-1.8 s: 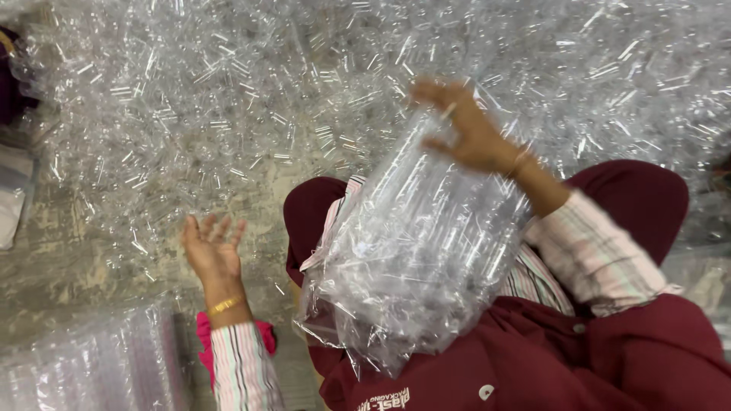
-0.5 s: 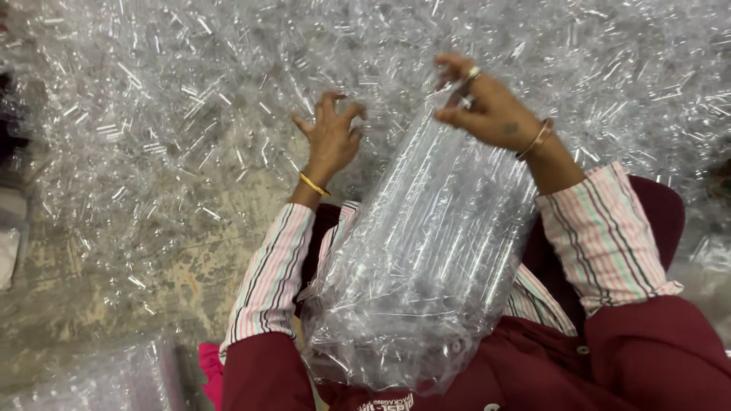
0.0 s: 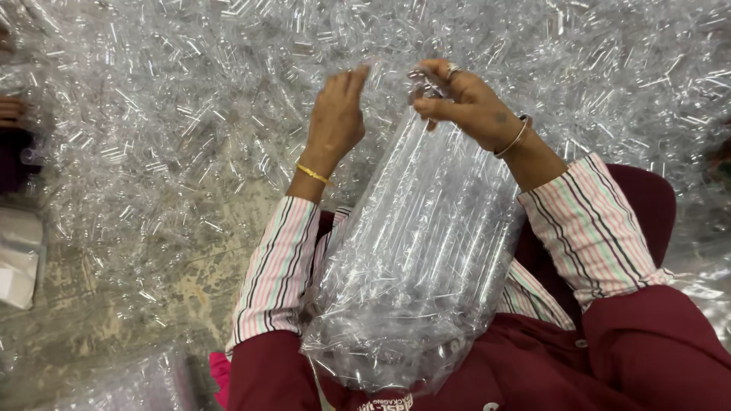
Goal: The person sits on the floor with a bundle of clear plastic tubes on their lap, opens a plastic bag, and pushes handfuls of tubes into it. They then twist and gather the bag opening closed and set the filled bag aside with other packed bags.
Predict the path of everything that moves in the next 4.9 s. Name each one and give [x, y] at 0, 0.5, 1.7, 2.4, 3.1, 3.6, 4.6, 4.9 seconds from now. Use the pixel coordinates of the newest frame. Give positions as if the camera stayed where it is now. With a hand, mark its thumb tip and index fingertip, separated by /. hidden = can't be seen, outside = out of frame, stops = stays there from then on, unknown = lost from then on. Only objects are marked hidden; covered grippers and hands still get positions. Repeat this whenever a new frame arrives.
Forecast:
bunch of clear plastic tubes: [427, 89] [409, 96] [429, 83] [394, 149] [449, 68] [446, 70] [442, 71] [438, 80]
left hand: [350, 107]/[365, 70] [403, 102]/[387, 63] [358, 107]/[353, 74] [404, 170]/[406, 78] [356, 35]/[336, 20] [411, 83]/[394, 25] [363, 66]/[355, 17] [340, 49]/[351, 20]
right hand: [419, 105]/[408, 75] [411, 113]/[414, 61] [451, 63]/[406, 59] [413, 150]/[392, 153] [474, 40]/[423, 52] [476, 39]/[425, 44] [472, 36]/[421, 50] [471, 44]/[416, 62]

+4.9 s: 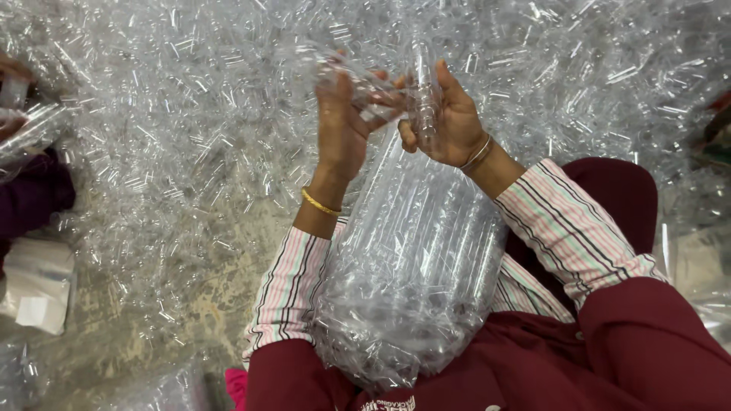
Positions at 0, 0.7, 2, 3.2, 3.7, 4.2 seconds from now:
bunch of clear plastic tubes: [420, 94] [349, 148] [188, 281] [329, 222] [231, 220] [385, 217]
clear plastic bag: hidden [714, 297] [686, 287] [463, 214] [579, 99] [502, 169]
left hand: [328, 74]/[339, 48] [285, 179]/[258, 138] [282, 271]/[250, 239] [418, 286]/[405, 272] [374, 271]/[352, 254] [447, 277]/[432, 259]
right hand: [446, 59]/[398, 79] [411, 168]/[423, 118] [693, 214]/outside [476, 264]/[476, 236] [553, 59]/[550, 46] [453, 229]/[470, 236]

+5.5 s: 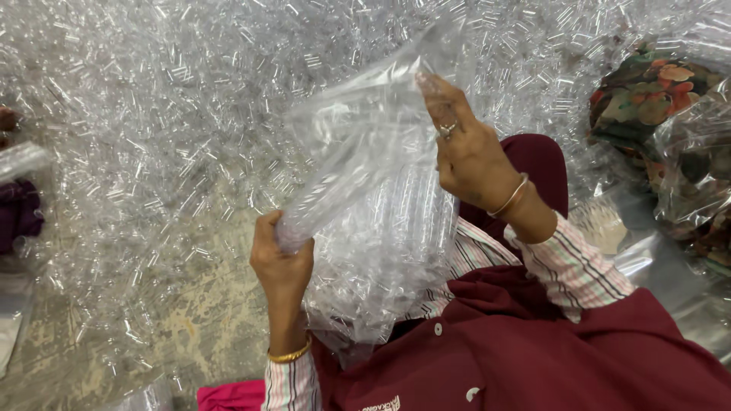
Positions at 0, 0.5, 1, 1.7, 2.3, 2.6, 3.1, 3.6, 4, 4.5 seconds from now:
bunch of clear plastic tubes: [337, 188] [340, 173] hidden hidden hidden hidden hidden hidden hidden hidden
clear plastic bag: [377, 114] [399, 83] [384, 183] [413, 207] stops
bunch of clear plastic tubes: hidden hidden hidden hidden hidden [394, 85] [327, 121] [343, 130] [367, 108] [363, 142]
left hand: [309, 230]/[282, 211] [324, 233]/[306, 194] [415, 213]/[405, 190] [216, 246]/[222, 247] [283, 169]/[274, 165] [303, 144]/[287, 134] [292, 123]/[291, 98] [353, 139]/[324, 98] [332, 163]/[339, 137] [328, 156]/[329, 126]
right hand: [451, 147]/[425, 97] [409, 186]/[339, 153] [358, 297]/[275, 291] [359, 177]/[353, 170] [393, 134]/[378, 131] [376, 98]/[390, 90] [344, 141]/[340, 106] [352, 139]/[345, 128] [370, 107]/[357, 106] [350, 157]/[350, 131]

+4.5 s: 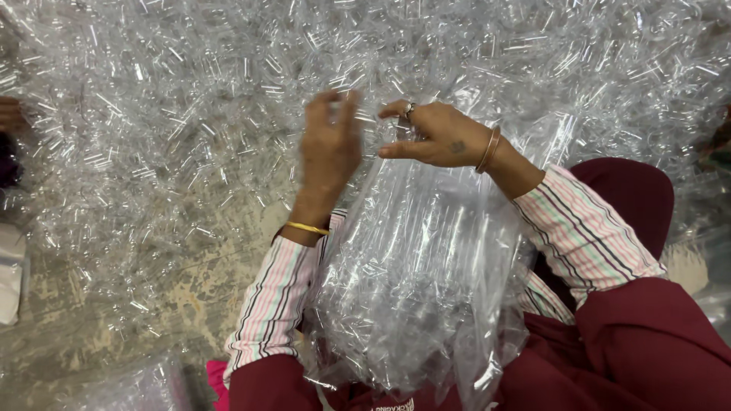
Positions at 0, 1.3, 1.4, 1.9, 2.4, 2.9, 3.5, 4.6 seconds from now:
bunch of clear plastic tubes: [400, 126] [406, 82] [408, 80] [389, 101] [451, 65] [443, 68] [446, 60] [335, 133]
left hand: [352, 130]/[358, 97] [378, 128]/[374, 91] [383, 131]/[384, 98] [383, 120]/[372, 84] [355, 95]/[343, 67] [357, 103]/[335, 67] [359, 125]/[350, 97] [214, 146]/[243, 76]
right hand: [382, 145]/[385, 105] [413, 88]/[403, 90] [416, 88]/[405, 86] [400, 105]/[388, 107] [485, 29]/[427, 54] [476, 28]/[426, 40] [482, 22]/[428, 42] [426, 170]/[398, 154]

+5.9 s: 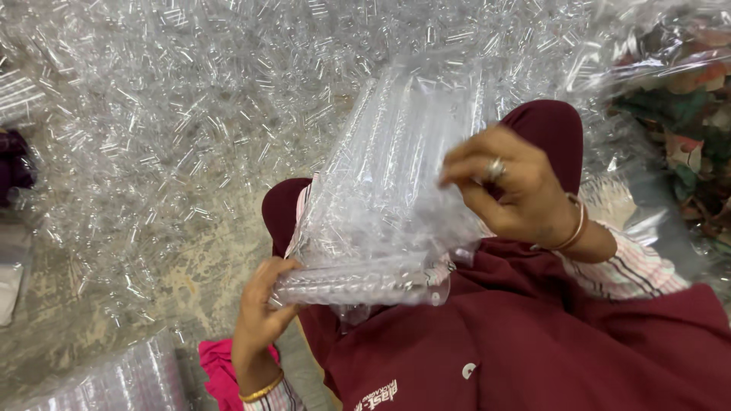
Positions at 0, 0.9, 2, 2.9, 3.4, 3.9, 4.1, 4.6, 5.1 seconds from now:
bunch of clear plastic tubes: [360, 285] [389, 248] hidden hidden hidden hidden hidden hidden hidden
bunch of clear plastic tubes: hidden hidden hidden hidden [374, 93] [371, 92] [356, 78] [363, 89] [366, 73]
left hand: [302, 302]/[295, 266] [336, 289]/[321, 256] [288, 203]/[277, 193] [286, 126]/[267, 118] [303, 70]/[292, 50] [309, 76]/[305, 54] [354, 97]/[328, 48] [240, 80]/[255, 46] [309, 51]/[278, 19]
right hand: [463, 190]/[451, 180] [435, 180]/[441, 160] [349, 260]/[322, 241] [371, 72]/[368, 48] [370, 106]/[360, 66] [360, 113]/[354, 66] [363, 89]/[354, 61] [364, 112]/[354, 77] [371, 77]/[356, 71]

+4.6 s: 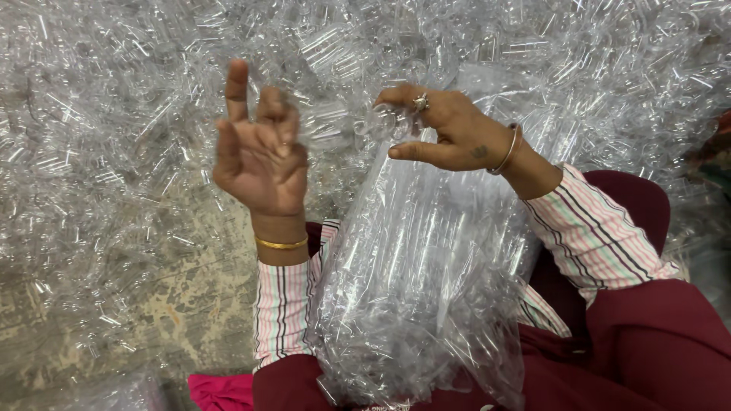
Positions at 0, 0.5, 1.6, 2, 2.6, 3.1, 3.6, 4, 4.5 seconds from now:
bunch of clear plastic tubes: [391, 123] [396, 102] [425, 69] [440, 70] [424, 70] [407, 62] [428, 77] [421, 83] [319, 106]
left hand: [223, 119]/[244, 65] [315, 43]/outside [357, 79]/[317, 49] [355, 98]/[334, 59] [327, 92]/[305, 79] [341, 114]/[325, 82] [342, 112]/[266, 88] [312, 109]/[248, 67] [203, 136]/[216, 60]
right hand: [390, 157]/[379, 103] [405, 114]/[382, 92] [449, 58]/[397, 82] [477, 25]/[415, 46] [445, 47]/[399, 61] [413, 73]/[394, 70] [454, 41]/[399, 68] [453, 50]/[398, 82] [450, 111]/[392, 134]

